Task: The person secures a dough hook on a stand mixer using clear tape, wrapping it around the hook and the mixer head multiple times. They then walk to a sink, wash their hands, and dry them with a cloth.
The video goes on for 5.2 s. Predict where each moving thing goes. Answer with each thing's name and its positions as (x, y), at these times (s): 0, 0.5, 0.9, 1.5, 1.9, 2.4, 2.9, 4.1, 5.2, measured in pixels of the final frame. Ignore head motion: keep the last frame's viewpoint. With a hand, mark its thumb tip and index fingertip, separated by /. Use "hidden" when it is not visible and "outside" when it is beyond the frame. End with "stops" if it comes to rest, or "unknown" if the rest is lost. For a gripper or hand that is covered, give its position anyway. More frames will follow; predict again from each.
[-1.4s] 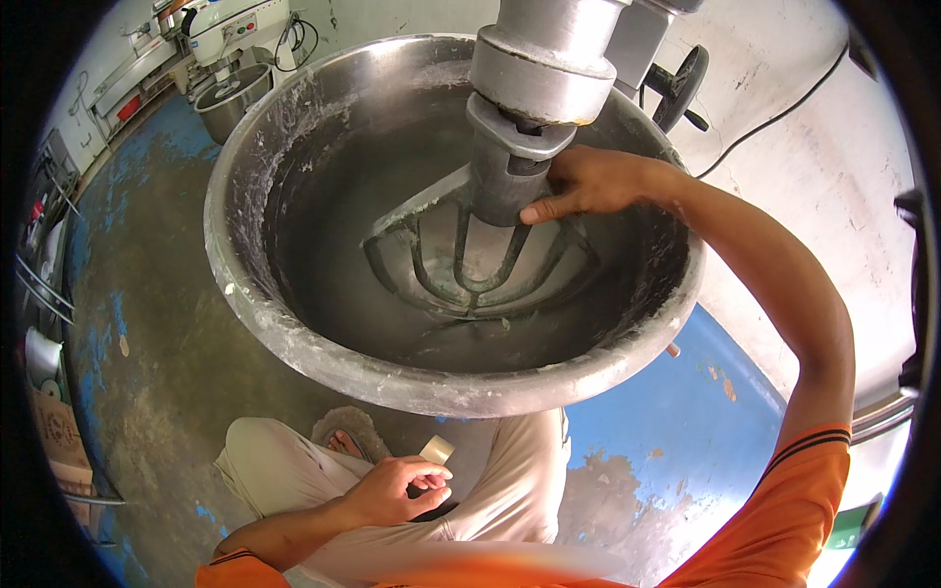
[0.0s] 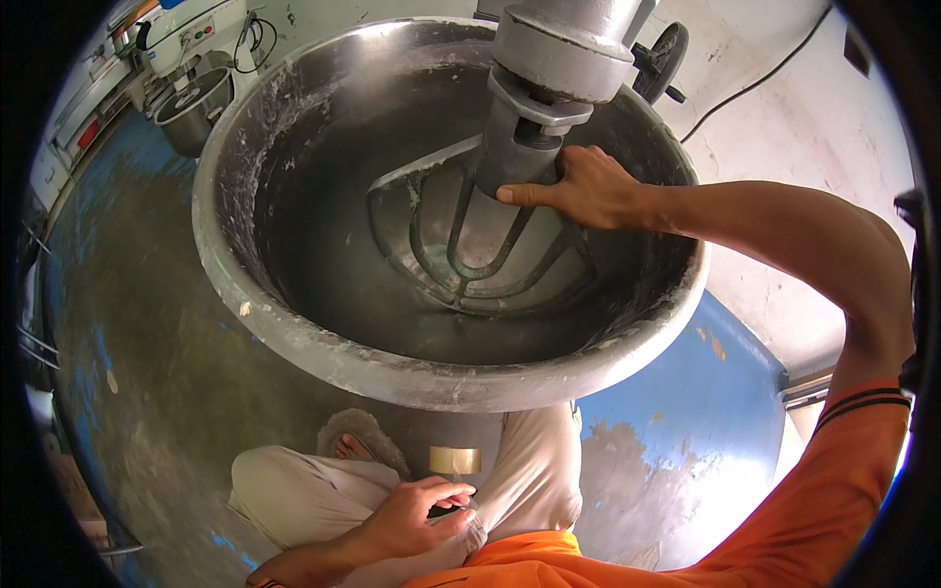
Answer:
metal flat beater paddle: (488, 232) (493, 228) (496, 229) (504, 229) (514, 224) (516, 214) stops
roll of clear tape: (454, 460) (437, 472) (452, 461) (446, 462) (453, 452) (454, 458) (458, 448) (499, 437) (497, 464)
left hand: (472, 518)/(470, 489) (468, 523)/(471, 495) (459, 520)/(465, 494) (456, 517)/(463, 494) (466, 504)/(468, 481) (473, 500)/(468, 479) (469, 498)/(472, 475) (501, 482)/(508, 446) (497, 511)/(499, 451)
right hand: (500, 201)/(547, 189) (488, 188)/(553, 198) (501, 199)/(549, 205) (510, 208)/(536, 227) (537, 217)/(559, 226) (539, 128)/(566, 151) (633, 142)/(644, 152) (504, 465)/(507, 439) (529, 501)/(527, 487)

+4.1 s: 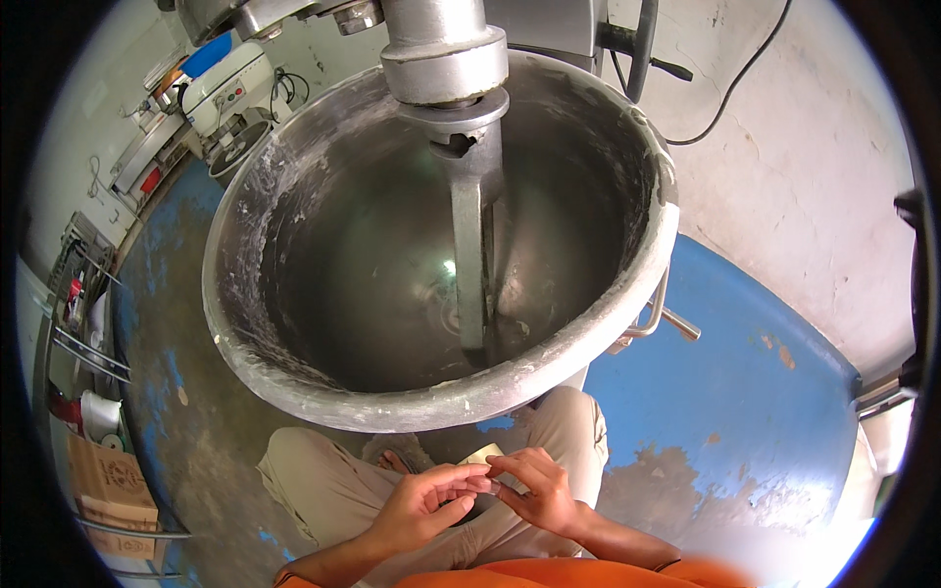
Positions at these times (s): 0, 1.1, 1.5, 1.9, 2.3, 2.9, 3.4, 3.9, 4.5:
roll of clear tape: (482, 460) (478, 486) (491, 491) (504, 495) (498, 485) (337, 514) (263, 220) (329, 191) (345, 187)
left hand: (472, 504)/(487, 470) (487, 533)/(496, 474) (511, 539)/(517, 497) (500, 532)/(487, 476) (492, 522)/(492, 500) (381, 575)/(332, 562) (289, 253)/(261, 215) (358, 221)/(326, 200) (371, 218)/(339, 201)
right hand: (493, 488)/(490, 463) (485, 527)/(484, 512) (491, 533)/(489, 522) (492, 553)/(490, 539) (488, 537)/(486, 526) (672, 452)/(672, 428) (597, 153)/(595, 128) (578, 171)/(584, 166) (574, 156)/(580, 150)

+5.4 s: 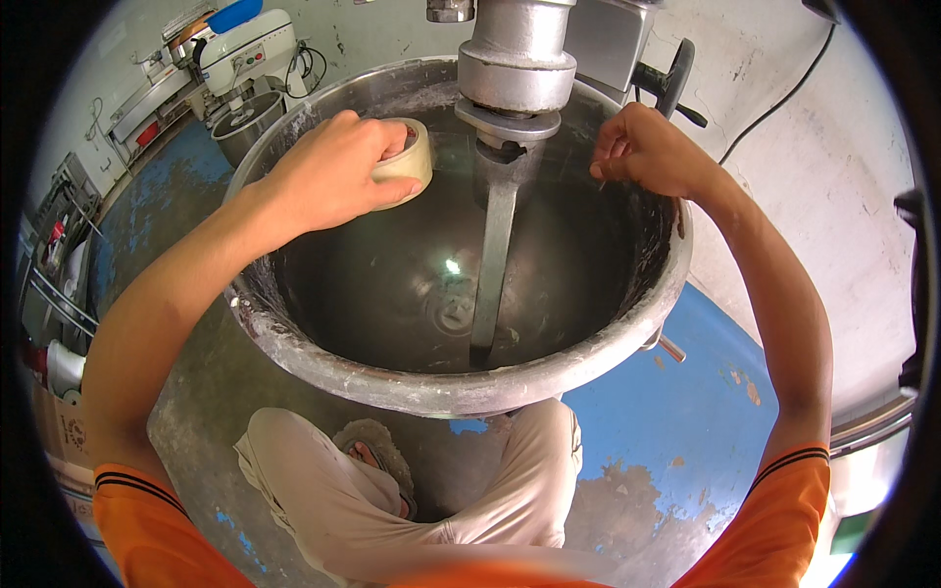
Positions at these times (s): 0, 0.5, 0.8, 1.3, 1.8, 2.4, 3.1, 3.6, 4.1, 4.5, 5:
roll of clear tape: (388, 163) (397, 148) (402, 143) (404, 143) (401, 144) (424, 131) (476, 109) (478, 102) (526, 116) (569, 132) (584, 139)
left hand: (413, 183)/(376, 164) (419, 163)/(383, 146) (421, 157)/(386, 141) (421, 156)/(386, 141) (423, 158)/(381, 142) (448, 150)/(426, 126) (467, 119)/(473, 94) (465, 114)/(448, 92) (546, 177)/(493, 134) (537, 174)/(518, 149) (529, 172)/(521, 144)
right hand: (598, 169)/(601, 166) (597, 155)/(593, 152) (588, 140)/(580, 138) (552, 114)/(545, 111) (539, 178)/(536, 146) (525, 164)/(536, 143) (578, 168)/(564, 113) (560, 115)/(536, 94) (553, 120)/(531, 98) (594, 144)/(589, 121) (619, 159)/(615, 141)

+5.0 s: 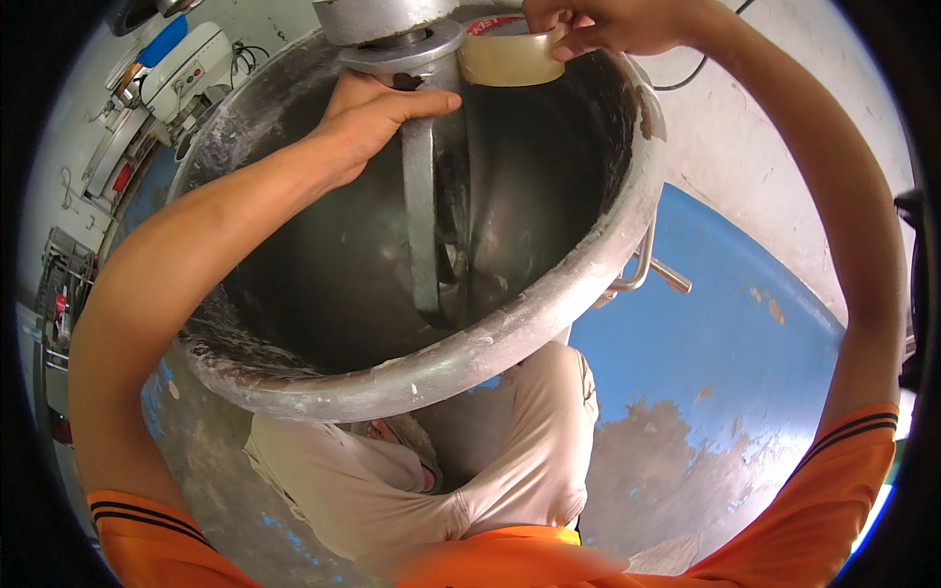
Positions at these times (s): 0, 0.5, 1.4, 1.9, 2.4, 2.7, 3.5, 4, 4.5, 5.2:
roll of clear tape: (512, 51) (525, 51) (530, 39) (529, 43) (532, 47) (537, 53) (505, 97) (455, 132) (391, 151) (310, 148)
left hand: (451, 103)/(441, 76) (457, 97)/(430, 81) (436, 144)/(458, 76) (468, 137)/(445, 86) (456, 125)/(453, 92) (423, 157)/(442, 130) (435, 66)/(431, 123) (424, 113)/(428, 157) (347, 145)/(366, 179) (273, 145)/(291, 166)
right hand: (560, 64)/(552, 45) (570, 66)/(566, 45) (581, 55)/(568, 32) (581, 57)/(564, 35) (583, 61)/(563, 37) (586, 70)/(569, 43) (547, 125)/(562, 103) (558, 160)/(508, 124) (598, 127)/(576, 99) (610, 115)/(594, 94)

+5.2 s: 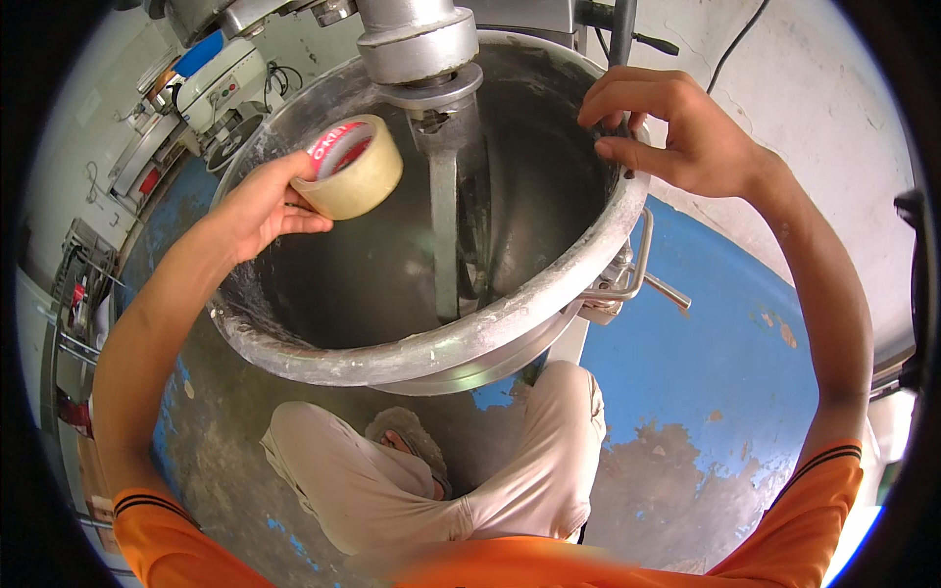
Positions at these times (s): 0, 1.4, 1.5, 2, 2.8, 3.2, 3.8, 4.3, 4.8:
roll of clear tape: (348, 168) (405, 88) (412, 85) (415, 81) (533, 106) (515, 129) (501, 163) (526, 175) (498, 177)
left hand: (317, 162)/(330, 182) (391, 77)/(392, 92) (404, 66)/(397, 79) (422, 56)/(427, 68) (456, 136)/(459, 98) (452, 138)/(468, 100) (443, 142)/(469, 102) (459, 141)/(473, 98) (400, 166)/(408, 135)
right hand: (605, 145)/(592, 127) (528, 51)/(515, 40) (529, 51)/(511, 37) (519, 59)/(489, 47) (593, 115)/(573, 100) (562, 154)/(556, 137) (461, 119)/(490, 123) (459, 156)/(496, 132) (444, 188)/(497, 132)

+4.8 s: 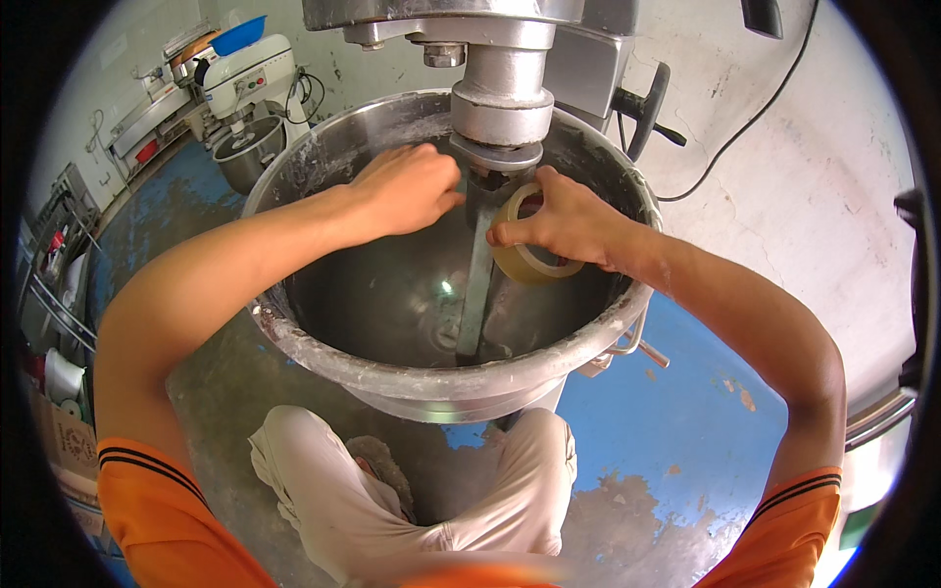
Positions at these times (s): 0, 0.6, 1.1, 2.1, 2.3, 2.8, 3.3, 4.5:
roll of clear tape: (535, 240) (549, 246) (549, 260) (512, 263) (457, 255) (412, 216) (418, 219) (361, 235)
left hand: (446, 210)/(454, 183) (480, 171)/(517, 144) (482, 175)/(509, 158) (516, 166)/(543, 153) (463, 210)/(454, 209) (408, 188)/(415, 192) (422, 192)/(405, 164) (391, 228)/(378, 203)
right hand: (496, 241)/(535, 198) (506, 233)/(531, 213) (509, 248)/(542, 234) (473, 254)/(511, 244) (427, 259)/(469, 227) (532, 188)/(524, 168) (467, 194)/(466, 189) (491, 206)/(502, 207)

